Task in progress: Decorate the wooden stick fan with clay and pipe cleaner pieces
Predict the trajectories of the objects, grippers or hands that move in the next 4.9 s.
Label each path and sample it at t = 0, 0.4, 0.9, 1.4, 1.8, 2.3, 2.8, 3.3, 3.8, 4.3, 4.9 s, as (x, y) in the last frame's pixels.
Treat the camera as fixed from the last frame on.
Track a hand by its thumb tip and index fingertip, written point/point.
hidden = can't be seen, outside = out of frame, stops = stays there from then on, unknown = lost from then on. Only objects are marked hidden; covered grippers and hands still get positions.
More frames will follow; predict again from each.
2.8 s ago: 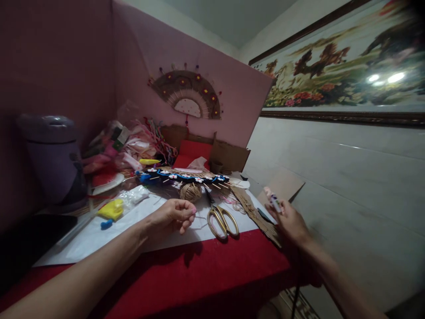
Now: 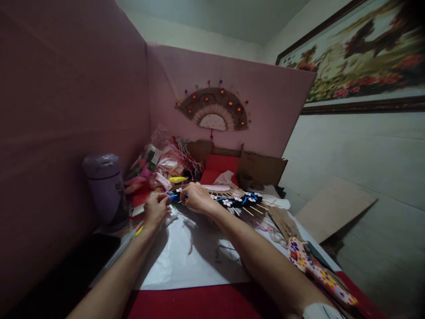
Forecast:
right hand: (185, 199)/(181, 202) (186, 200)/(182, 202) (186, 200)/(182, 203) (185, 201)/(182, 203) (185, 201)/(182, 203) (186, 200)/(182, 203) (186, 201)/(182, 203) (185, 201)/(182, 203) (187, 191)/(185, 191) (229, 207)/(225, 211) (230, 229)/(224, 228)

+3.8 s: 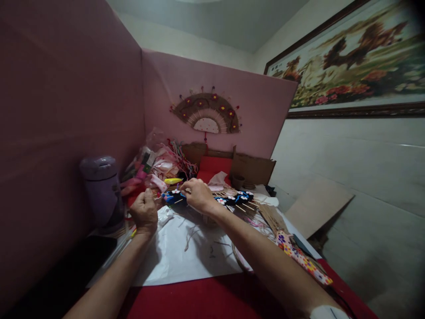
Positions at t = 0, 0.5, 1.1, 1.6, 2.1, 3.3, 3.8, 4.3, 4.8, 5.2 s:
left hand: (148, 189)/(153, 202) (206, 229)/(202, 237) (178, 224)/(183, 226) (168, 217)/(174, 207) (164, 212)/(167, 214) (161, 203)/(162, 201) (162, 201)/(165, 203) (152, 188)/(153, 187) (224, 304)/(223, 302) (207, 224)/(205, 230)
right hand: (183, 191)/(181, 192) (223, 204)/(219, 208) (224, 224)/(218, 224) (220, 227)/(217, 227) (218, 230)/(214, 230) (221, 228)/(218, 226) (221, 228)/(217, 228) (221, 228)/(218, 227) (225, 226)/(221, 223) (248, 215)/(241, 217)

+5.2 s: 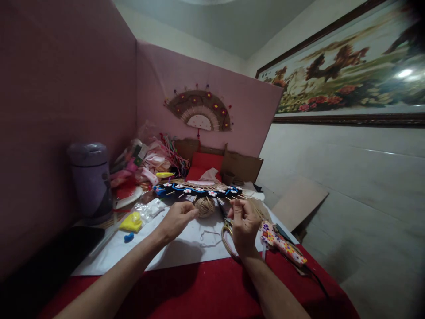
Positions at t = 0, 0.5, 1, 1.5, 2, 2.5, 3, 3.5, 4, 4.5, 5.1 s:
red pipe cleaner: hidden hidden hidden hidden hidden hidden (211, 193) (202, 215) (202, 217) (202, 218) (205, 219)
left hand: (198, 212)/(196, 218) (202, 218)/(197, 231) (194, 223)/(193, 226) (141, 199)/(142, 202) (139, 200)/(141, 203) (139, 179)/(134, 181) (195, 196)/(189, 201) (202, 206)/(197, 221) (204, 218)/(197, 224) (205, 216)/(197, 224) (206, 216)/(205, 216)
right hand: (237, 201)/(231, 205) (208, 220)/(207, 226) (213, 217)/(212, 215) (210, 214)/(211, 218) (210, 216)/(210, 220) (211, 217)/(210, 221) (225, 215)/(222, 211) (213, 215)/(208, 216) (209, 219)/(201, 216) (206, 221)/(201, 221) (208, 220)/(207, 227)

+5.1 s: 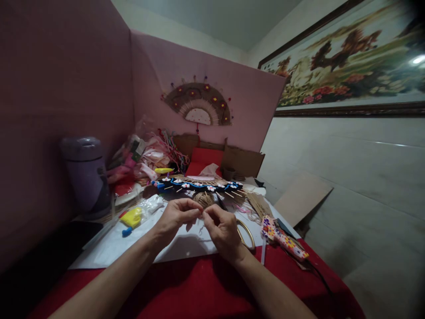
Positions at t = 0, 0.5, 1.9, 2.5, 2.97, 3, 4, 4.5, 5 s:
red pipe cleaner: (202, 214) (214, 229) (219, 241) (229, 239) (221, 238) (220, 238) (225, 240) (226, 226) (222, 236)

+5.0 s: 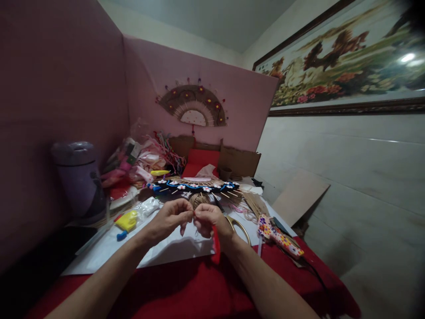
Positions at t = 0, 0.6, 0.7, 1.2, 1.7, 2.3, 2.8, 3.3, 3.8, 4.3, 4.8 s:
red pipe cleaner: (216, 237) (192, 216) (192, 217) (189, 217) (193, 214) (191, 214) (189, 215) (191, 213) (194, 213) (191, 213) (189, 213)
left hand: (196, 212)/(192, 215) (193, 217)/(191, 221) (192, 218)/(190, 222) (188, 217)/(188, 220) (192, 213)/(191, 217) (194, 213)/(188, 220) (192, 209)/(187, 216) (194, 210)/(192, 211) (192, 211)/(195, 214) (185, 213)/(191, 217) (191, 210)/(188, 216)
right hand: (195, 213)/(198, 217) (195, 215)/(195, 222) (196, 217)/(194, 222) (195, 222)/(189, 225) (196, 213)/(194, 219) (195, 214)/(193, 218) (193, 220)/(190, 225) (194, 215)/(192, 219) (199, 213)/(194, 215) (196, 214)/(191, 218) (193, 217)/(189, 223)

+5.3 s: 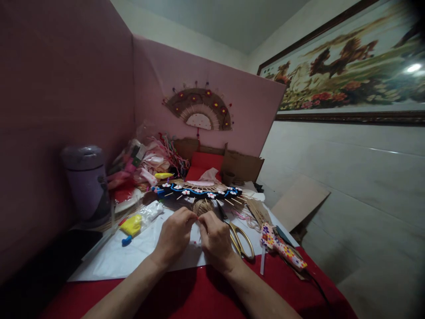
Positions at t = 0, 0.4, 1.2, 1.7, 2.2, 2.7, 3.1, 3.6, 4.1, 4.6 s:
red pipe cleaner: (198, 220) (199, 220) (202, 228) (199, 221) (195, 221) (200, 223) (196, 221) (198, 220) stops
right hand: (203, 221)/(198, 225) (204, 221)/(200, 227) (201, 223)/(199, 228) (204, 219)/(201, 225) (198, 230)/(193, 235) (201, 220)/(201, 229) (197, 227)/(194, 235) (201, 226)/(197, 231) (203, 223)/(199, 229) (203, 222)/(199, 227)

